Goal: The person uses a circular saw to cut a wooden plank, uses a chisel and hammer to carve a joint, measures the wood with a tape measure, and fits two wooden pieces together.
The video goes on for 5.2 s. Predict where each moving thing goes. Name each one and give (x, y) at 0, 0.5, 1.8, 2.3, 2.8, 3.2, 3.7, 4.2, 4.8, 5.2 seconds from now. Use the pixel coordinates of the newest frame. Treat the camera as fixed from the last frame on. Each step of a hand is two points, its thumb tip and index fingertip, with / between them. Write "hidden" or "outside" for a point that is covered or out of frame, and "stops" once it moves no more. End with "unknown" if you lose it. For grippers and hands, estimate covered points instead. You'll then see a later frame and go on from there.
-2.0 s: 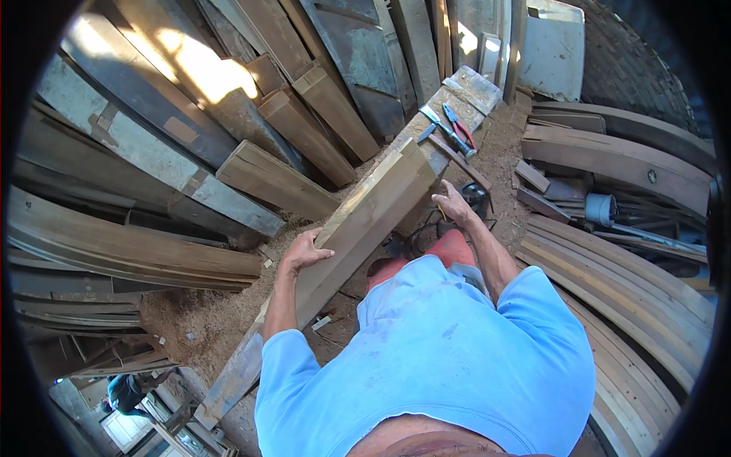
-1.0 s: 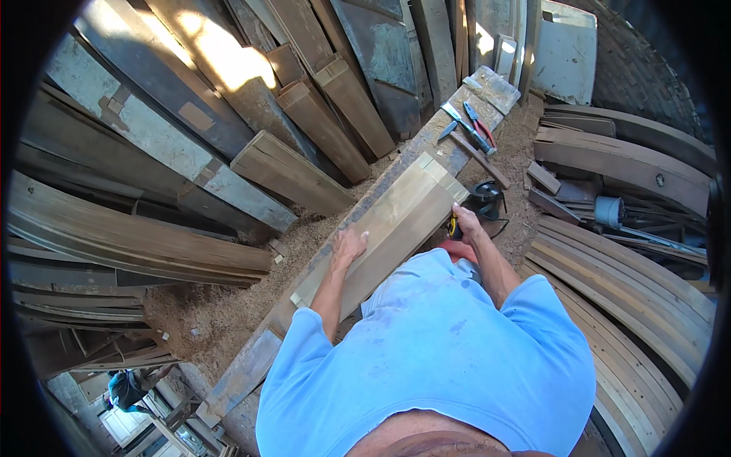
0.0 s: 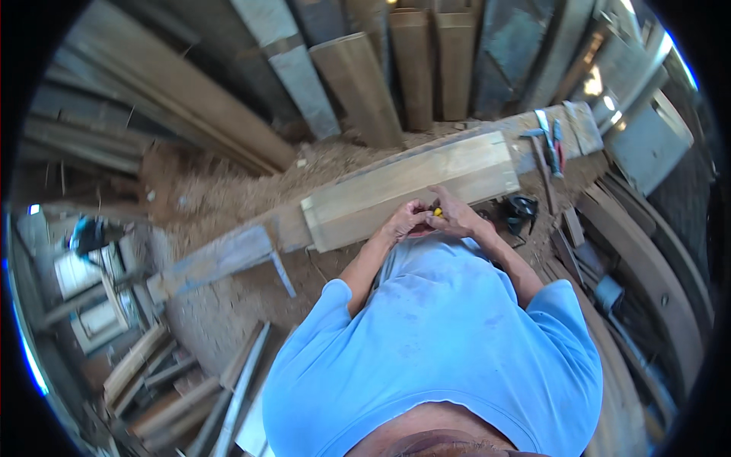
two-tone wooden plank with tenon ends: (411, 186) (411, 186) (429, 185) (426, 185) (421, 186) (420, 189) (417, 194) (436, 177) (441, 191) (383, 214)
yellow and black tape measure: (436, 211) (463, 184) (533, 154) (531, 153) (527, 155) (518, 144) (523, 152) stops
left hand: (431, 213)/(432, 209) (317, 233)/(318, 235) (355, 232)/(331, 230) (356, 233)/(332, 230) (359, 231)/(336, 229) (368, 233)/(342, 236) (356, 231)/(367, 223) (345, 212)/(352, 190) (346, 210)/(357, 193) (364, 250)/(274, 247)
right hand: (429, 222)/(433, 190) (464, 197)/(456, 180) (524, 167)/(516, 152) (524, 167)/(516, 153) (518, 165)/(518, 152) (509, 153)/(518, 140) (509, 167)/(508, 175) (548, 171)/(548, 159) (565, 218)/(577, 184) (476, 233)/(503, 180)

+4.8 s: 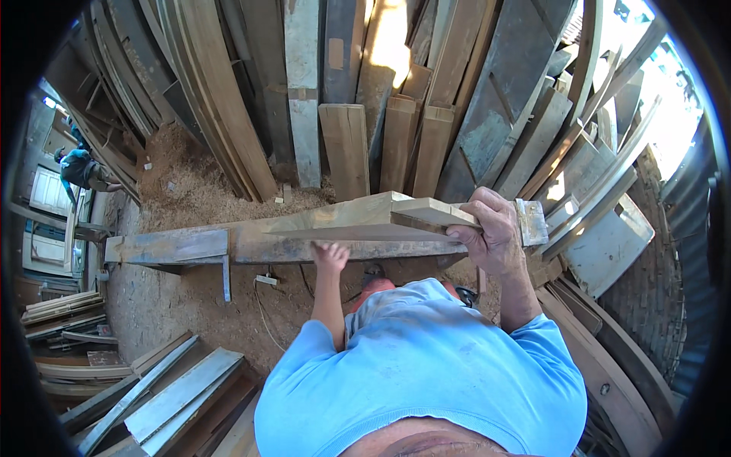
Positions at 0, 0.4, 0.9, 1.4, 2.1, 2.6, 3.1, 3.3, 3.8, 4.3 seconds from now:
two-tone wooden plank with tenon ends: (365, 221) (307, 208) (266, 191) (299, 158) (349, 144) (354, 139) (350, 136) (342, 132) (307, 148) (269, 154)
left hand: (300, 240)/(315, 231) (292, 225)/(239, 199) (256, 217)/(226, 201) (283, 239)/(277, 186) (312, 212)/(300, 146) (314, 200)/(304, 135) (314, 192)/(314, 130) (304, 178)/(304, 136) (253, 161)/(260, 158) (222, 170)/(238, 161)
right hand: (442, 236)/(460, 217) (349, 199)/(372, 173) (317, 145)/(307, 137) (338, 90)/(317, 85) (378, 81)/(349, 84) (389, 79)/(361, 81) (398, 81)/(367, 81) (405, 87)/(381, 83) (380, 140)/(360, 136) (302, 174)/(305, 166)

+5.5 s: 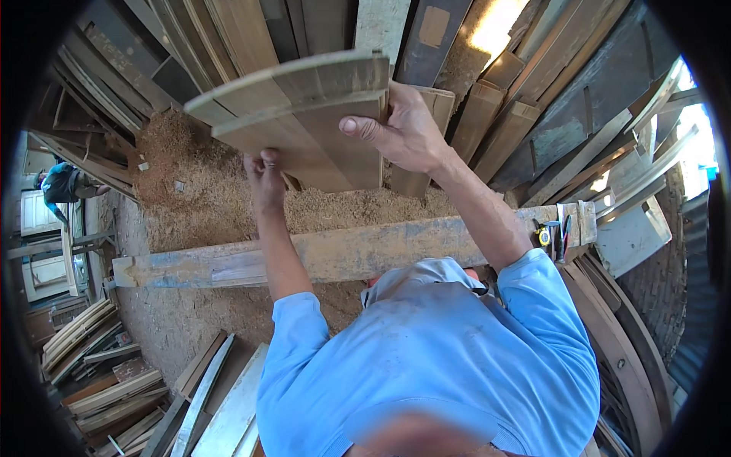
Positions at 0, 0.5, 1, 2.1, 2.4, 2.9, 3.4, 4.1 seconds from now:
two-tone wooden plank with tenon ends: (314, 131) (334, 149) (355, 137) stops
wooden plank with slotted ends: (420, 143) (420, 143) (420, 143) (416, 183) (402, 182) (423, 195) (445, 203) (406, 246)
left hand: (265, 152)/(262, 135) (305, 152)/(299, 145) (354, 193)/(343, 185) (383, 222)/(374, 212) (399, 223)/(394, 216) (420, 202)/(441, 204) (431, 206)/(442, 189) (407, 279)/(411, 270)
right hand: (340, 124)/(344, 94) (351, 138)/(351, 120) (417, 211)/(418, 197) (424, 168)/(431, 156) (416, 172)/(418, 161) (502, 223)/(496, 188) (566, 273)/(566, 248) (521, 258)/(514, 255)

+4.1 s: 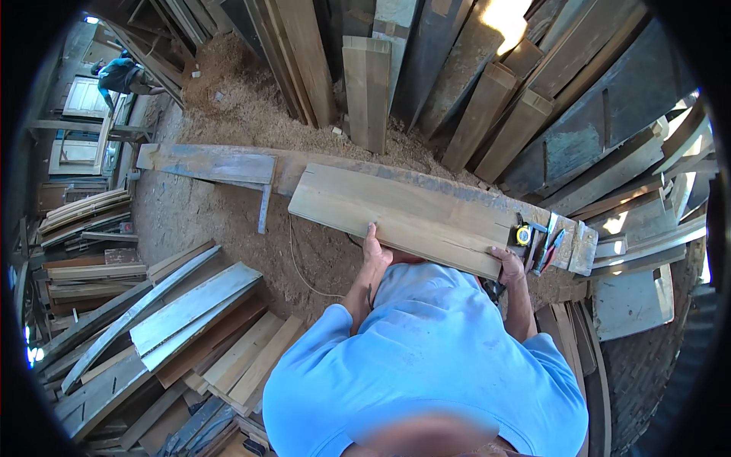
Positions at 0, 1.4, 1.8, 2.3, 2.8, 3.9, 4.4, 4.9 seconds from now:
wooden plank with slotted ends: (400, 217) (407, 207) (407, 207) (412, 205) (408, 208) stops
yellow and black tape measure: (522, 235) (518, 228) (523, 246) (570, 251) (569, 243) stops
wooden-handled hammer: (532, 248) (532, 248) (532, 248) (532, 248) (535, 248) (560, 242) (577, 254) (574, 260)
left hand: (367, 223)/(376, 220) (372, 223)/(377, 230) (373, 223)/(378, 232) (373, 221)/(377, 232) (369, 225)/(370, 232) (366, 224)/(369, 231) (372, 226)/(372, 233) (352, 216)/(345, 218)
right hand: (490, 246)/(486, 242) (508, 232)/(521, 220) (528, 241)/(526, 234) (561, 247)/(570, 251) (520, 269)/(535, 275) (532, 259)/(531, 268) (551, 272)/(560, 278) (484, 241)/(494, 240)

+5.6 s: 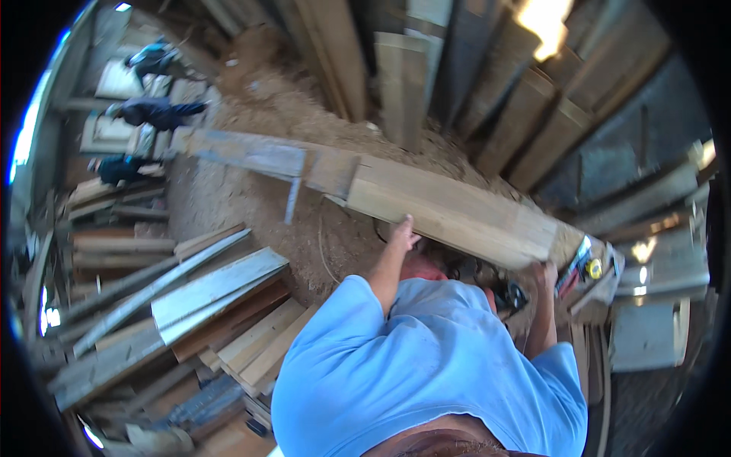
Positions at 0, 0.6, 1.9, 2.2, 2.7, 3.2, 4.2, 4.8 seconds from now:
wooden T-square saw guide: (268, 157) (268, 157) (268, 157) (268, 157) (301, 150) (491, 228) (528, 225) (535, 230)
left hand: (412, 212)/(408, 216) (420, 214)/(415, 216) (371, 197)/(367, 201) (317, 197)/(296, 185) (342, 200)/(339, 198) (417, 265)/(424, 253) (450, 257)/(481, 253) (461, 263)/(488, 258)
right hand: (534, 263)/(540, 263) (541, 261)/(544, 265) (481, 290)/(478, 294) (483, 285)/(481, 288) (485, 281)/(483, 286) (480, 261)/(477, 257) (489, 256)/(488, 254) (497, 260)/(491, 259)

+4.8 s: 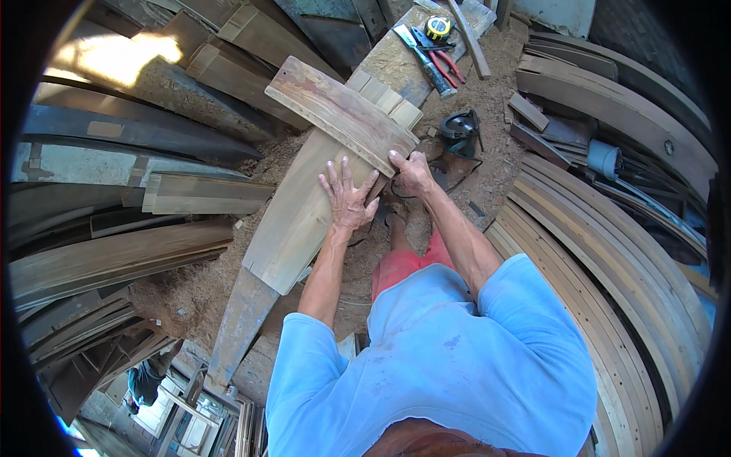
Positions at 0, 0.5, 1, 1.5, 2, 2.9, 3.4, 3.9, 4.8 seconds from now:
chisel with dark handle: (424, 59) (424, 59) (424, 59) (424, 59) (424, 59) (424, 59) (418, 54) (480, 18) (479, 20)
left hand: (377, 202)/(378, 170) (375, 201)/(380, 170) (373, 202)/(380, 170) (373, 203)/(380, 170) (374, 202)/(380, 170) (374, 202)/(355, 161) unknown
right hand: (389, 154)/(389, 158) (390, 152)/(388, 155) (389, 154)/(390, 151) (390, 152)/(389, 153) (388, 154)/(390, 151) (402, 147)/(413, 145) (431, 93)/(443, 79) (486, 47)/(496, 42) (448, 125)/(450, 119)

